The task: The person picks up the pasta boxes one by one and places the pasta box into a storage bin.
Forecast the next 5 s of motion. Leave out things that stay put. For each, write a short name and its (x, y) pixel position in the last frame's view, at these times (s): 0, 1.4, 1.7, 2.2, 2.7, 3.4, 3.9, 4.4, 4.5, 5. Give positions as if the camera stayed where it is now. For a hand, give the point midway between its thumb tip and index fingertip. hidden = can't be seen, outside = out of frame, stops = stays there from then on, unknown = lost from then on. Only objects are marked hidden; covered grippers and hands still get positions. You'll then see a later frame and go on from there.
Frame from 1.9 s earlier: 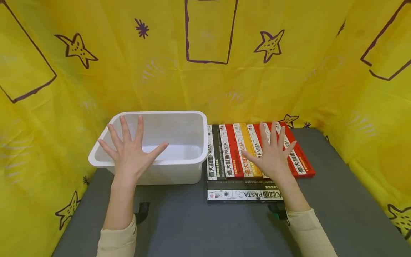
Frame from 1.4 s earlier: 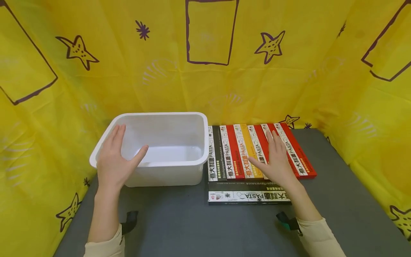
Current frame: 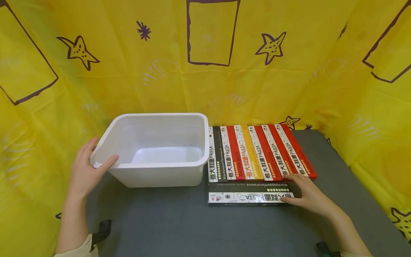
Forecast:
black and white pasta box: (250, 193) (251, 194) (252, 194) (251, 194) (250, 192) (233, 157) (208, 143) (194, 145) (192, 146) (188, 150)
right hand: (281, 189) (282, 197) (285, 198) (283, 196) (284, 192) (277, 153) (248, 136) (222, 136) (217, 136) (203, 139)

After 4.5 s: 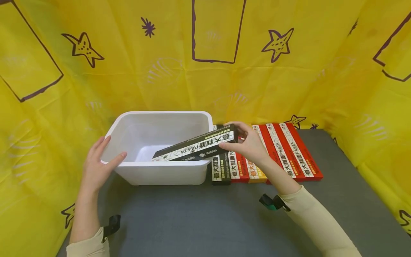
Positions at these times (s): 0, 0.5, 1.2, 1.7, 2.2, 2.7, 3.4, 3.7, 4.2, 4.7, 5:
black and white pasta box: (196, 145) (191, 149) (182, 152) (167, 160) stops
right hand: (221, 135) (207, 138) (194, 140) (193, 143) (205, 142) (227, 143) (256, 152) (270, 154) (292, 154) (303, 158) (305, 161)

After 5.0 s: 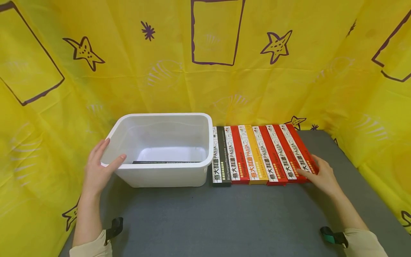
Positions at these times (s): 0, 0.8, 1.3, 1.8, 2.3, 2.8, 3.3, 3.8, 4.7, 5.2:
red and white pasta box: (300, 151) (300, 151) (300, 151) (301, 151) (301, 151) (302, 150) (305, 148) (306, 146) (304, 139) (274, 130)
right hand: (305, 162) (304, 167) (306, 167) (311, 167) (312, 174) (311, 175) (320, 166) (321, 158) (329, 147) (310, 136)

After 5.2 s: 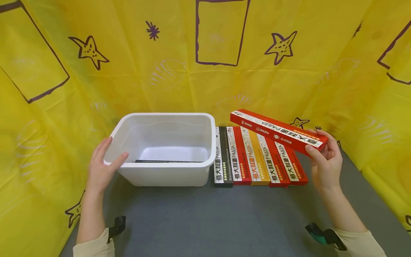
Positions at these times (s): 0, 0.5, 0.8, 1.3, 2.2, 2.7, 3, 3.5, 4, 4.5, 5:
red and white pasta box: (277, 131) (241, 131) (223, 135) (208, 135) (195, 143) (190, 143) (179, 147) (173, 153) stops
right hand: (313, 137) (277, 133) (254, 132) (232, 130) (208, 131) (208, 131) (206, 132) (217, 134) (238, 140) (253, 147) (270, 154)

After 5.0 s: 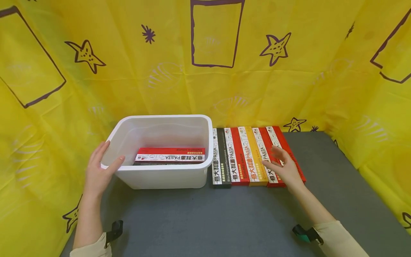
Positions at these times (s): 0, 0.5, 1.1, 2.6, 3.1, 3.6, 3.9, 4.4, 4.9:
right hand: (267, 154) (282, 160) (292, 164) (293, 172) (298, 173) (294, 176) (295, 175) (299, 171) (304, 165)

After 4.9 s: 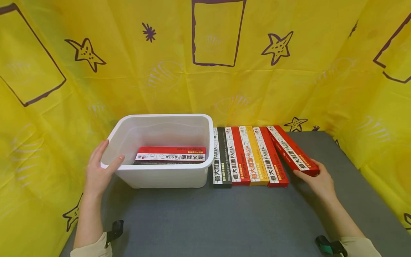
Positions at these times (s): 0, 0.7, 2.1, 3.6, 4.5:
red and white pasta box: (292, 150) (293, 148) (286, 138) (213, 148) (200, 149)
right hand: (305, 165) (308, 160) (315, 147) (251, 142) (234, 138)

